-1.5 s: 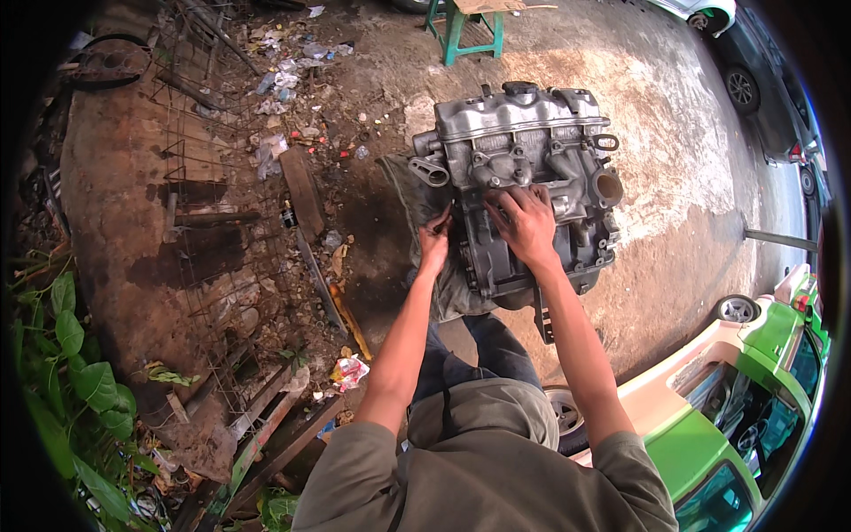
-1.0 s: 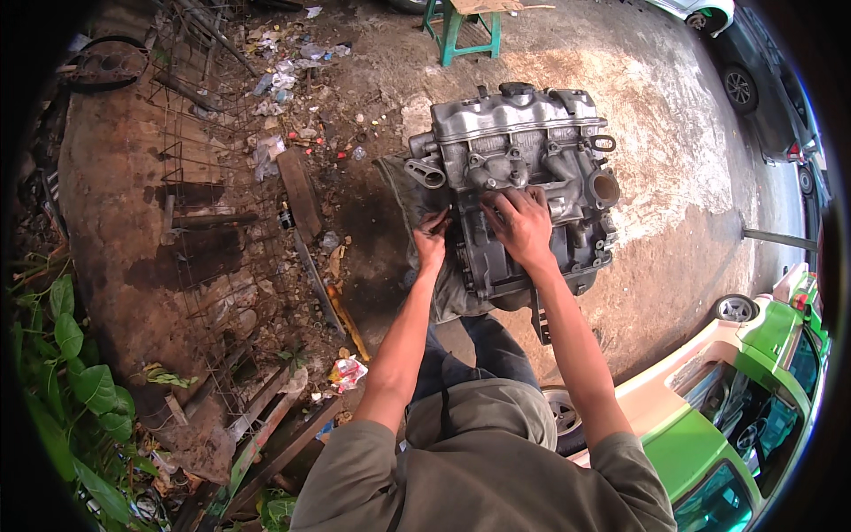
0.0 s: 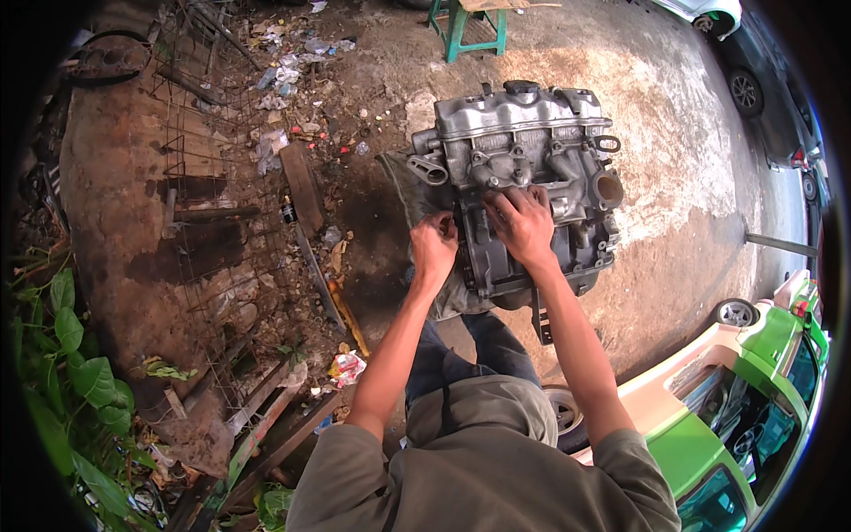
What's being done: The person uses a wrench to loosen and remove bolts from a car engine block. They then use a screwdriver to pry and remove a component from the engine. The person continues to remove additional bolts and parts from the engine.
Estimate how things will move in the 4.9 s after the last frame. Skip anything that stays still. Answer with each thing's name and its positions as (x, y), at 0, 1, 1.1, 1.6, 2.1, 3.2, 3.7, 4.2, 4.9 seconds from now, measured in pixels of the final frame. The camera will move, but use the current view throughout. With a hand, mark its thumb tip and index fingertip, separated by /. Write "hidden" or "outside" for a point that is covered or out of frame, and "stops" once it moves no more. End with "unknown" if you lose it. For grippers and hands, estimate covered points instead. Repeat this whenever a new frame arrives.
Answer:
small metal wrench: (449, 223) (432, 191) (430, 193) (439, 230) (448, 220) (433, 214) (442, 215) (447, 217) (451, 219)
left hand: (450, 225)/(448, 214) (425, 181)/(426, 180) (423, 186)/(423, 185) (445, 240)/(436, 214) (456, 218)/(449, 201) (437, 213)/(434, 201) (445, 214)/(448, 204) (447, 216)/(449, 206) (452, 221)/(453, 210)

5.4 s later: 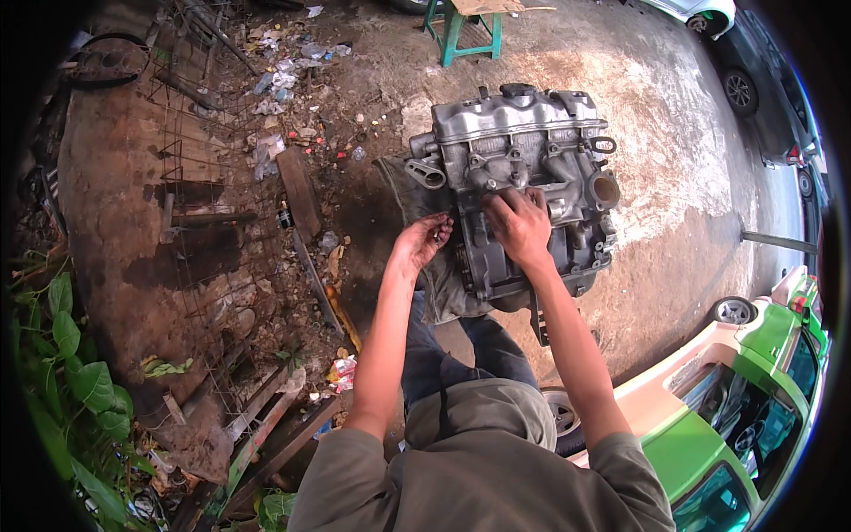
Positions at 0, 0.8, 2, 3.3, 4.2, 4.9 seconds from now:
small metal wrench: (440, 231) (442, 221) (431, 222) (437, 213) (431, 224) (446, 225)

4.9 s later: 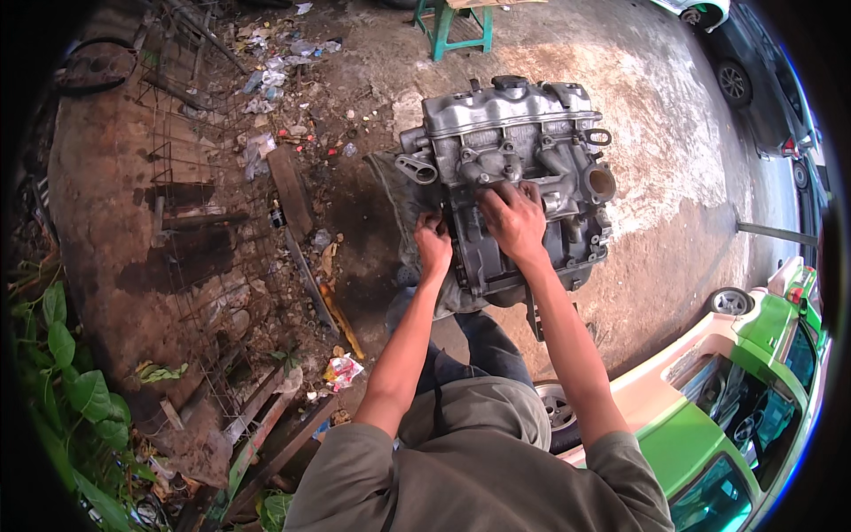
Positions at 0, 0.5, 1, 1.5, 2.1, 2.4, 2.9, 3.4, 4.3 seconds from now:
small metal wrench: (439, 221) (441, 218) (439, 219) (420, 210) (437, 218) (442, 220) (443, 220) (416, 212) (442, 221)
left hand: (441, 225)/(440, 214) (442, 230)/(442, 208) (442, 225)/(439, 212) (421, 224)/(423, 200) (443, 219)/(438, 204) (442, 227)/(440, 205) (444, 232)/(442, 213) (416, 223)/(416, 207) (443, 227)/(441, 210)

